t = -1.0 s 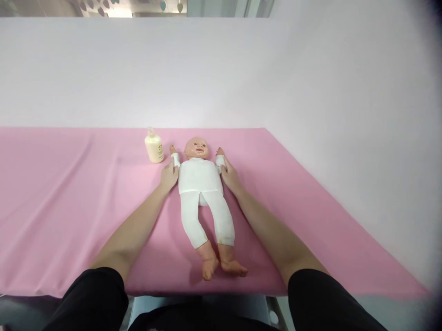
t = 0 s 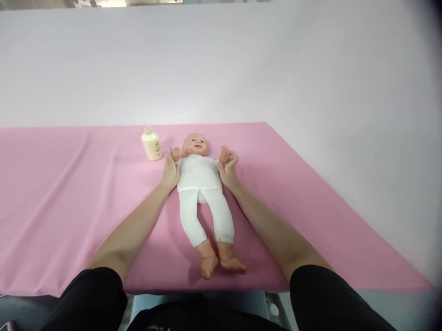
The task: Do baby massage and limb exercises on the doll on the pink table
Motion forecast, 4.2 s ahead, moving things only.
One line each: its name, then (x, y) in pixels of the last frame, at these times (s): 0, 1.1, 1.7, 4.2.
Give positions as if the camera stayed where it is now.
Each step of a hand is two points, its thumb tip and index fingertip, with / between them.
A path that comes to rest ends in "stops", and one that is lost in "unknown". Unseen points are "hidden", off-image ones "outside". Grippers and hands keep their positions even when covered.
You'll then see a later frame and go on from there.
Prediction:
left hand: (181, 163)/(171, 149) (179, 165)/(172, 150) (186, 170)/(182, 159) (182, 161)/(184, 152)
right hand: (218, 162)/(228, 149) (217, 163)/(225, 150) (214, 170)/(218, 153) (214, 158)/(212, 147)

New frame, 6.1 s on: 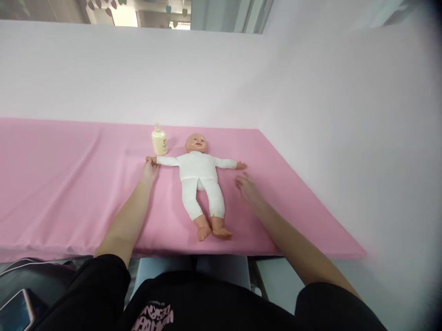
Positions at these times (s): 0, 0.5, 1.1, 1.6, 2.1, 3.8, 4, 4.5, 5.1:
left hand: (150, 158)/(152, 155) (152, 156)/(153, 153) (155, 153)/(156, 151) (171, 157)/(164, 153) (190, 173)/(191, 167) (155, 155)/(152, 156) (176, 162)/(172, 155) (184, 167)/(183, 160) (167, 159)/(159, 155)
right hand: (239, 178)/(241, 169) (223, 204)/(217, 205) (227, 219)/(222, 222) (220, 182)/(211, 192) (212, 176)/(206, 184) (229, 225)/(221, 228) (232, 206)/(217, 210) (221, 191)/(209, 199) (238, 217)/(221, 217)

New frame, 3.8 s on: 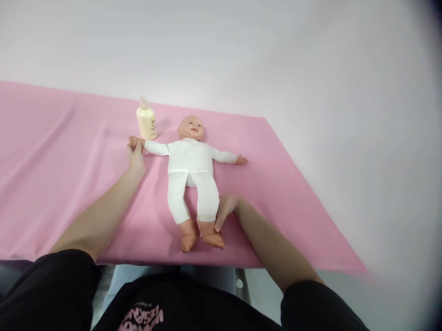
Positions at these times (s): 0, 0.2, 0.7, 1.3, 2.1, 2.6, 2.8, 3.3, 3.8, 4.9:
left hand: (139, 139)/(136, 140) (164, 151)/(160, 142) (173, 157)/(172, 148) (153, 146)/(143, 139) (151, 143)/(146, 135) (177, 161)/(181, 153) (180, 164)/(188, 159) (143, 140)/(137, 138) (177, 162)/(185, 160) (176, 162)/(179, 153)
right hand: (221, 233)/(210, 233) (227, 211)/(208, 213) (215, 192)/(200, 199) (233, 225)/(212, 223) (225, 224)/(211, 220) (233, 174)/(219, 184) (220, 168)/(213, 178) (224, 232)/(207, 225) (209, 175)/(204, 182) unknown

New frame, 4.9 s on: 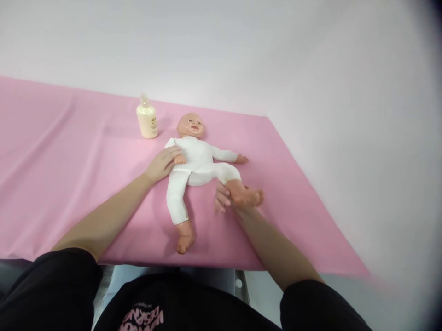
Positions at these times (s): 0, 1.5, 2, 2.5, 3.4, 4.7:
left hand: (177, 161)/(180, 152) (180, 164)/(185, 155) (136, 138)/(138, 134) (180, 164)/(180, 154) (169, 152)/(165, 139) (176, 159)/(175, 147)

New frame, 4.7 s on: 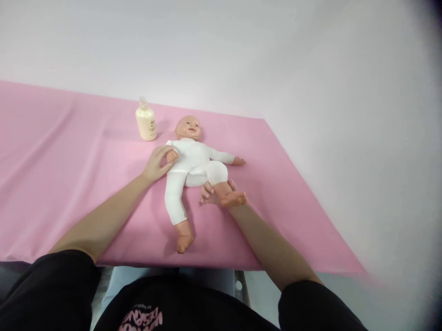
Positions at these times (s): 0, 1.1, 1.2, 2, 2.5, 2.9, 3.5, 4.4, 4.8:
left hand: (175, 161)/(174, 149) (155, 145)/(149, 135) (162, 149)/(157, 138) (150, 143)/(146, 138) (167, 154)/(163, 143) (173, 163)/(180, 156) stops
right hand: (226, 178)/(212, 193) (233, 206)/(211, 211) (234, 195)/(212, 204) (222, 197)/(205, 205) unknown

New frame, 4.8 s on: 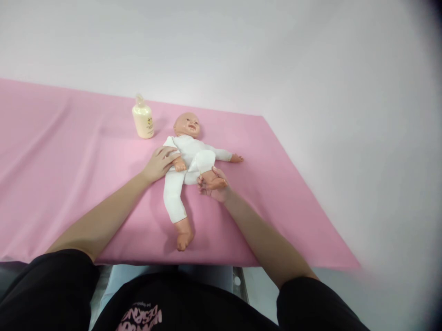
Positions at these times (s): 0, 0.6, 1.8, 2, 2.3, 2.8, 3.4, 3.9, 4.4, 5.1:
left hand: (173, 161)/(181, 155) (154, 143)/(150, 136) (176, 165)/(181, 155) (175, 160)/(176, 152) (134, 135)/(138, 136) (150, 140)/(144, 135) (172, 162)/(179, 155) (172, 161)/(179, 156) (171, 161)/(178, 156) (165, 151)/(163, 143)
right hand: (208, 164)/(201, 179) (217, 172)/(205, 188) (206, 170)/(197, 172) (206, 172)/(196, 175) (216, 213)/(198, 213) (219, 192)/(203, 198) (213, 165)/(205, 177) (212, 165)/(204, 177) (211, 165)/(204, 177) (218, 172)/(206, 183)

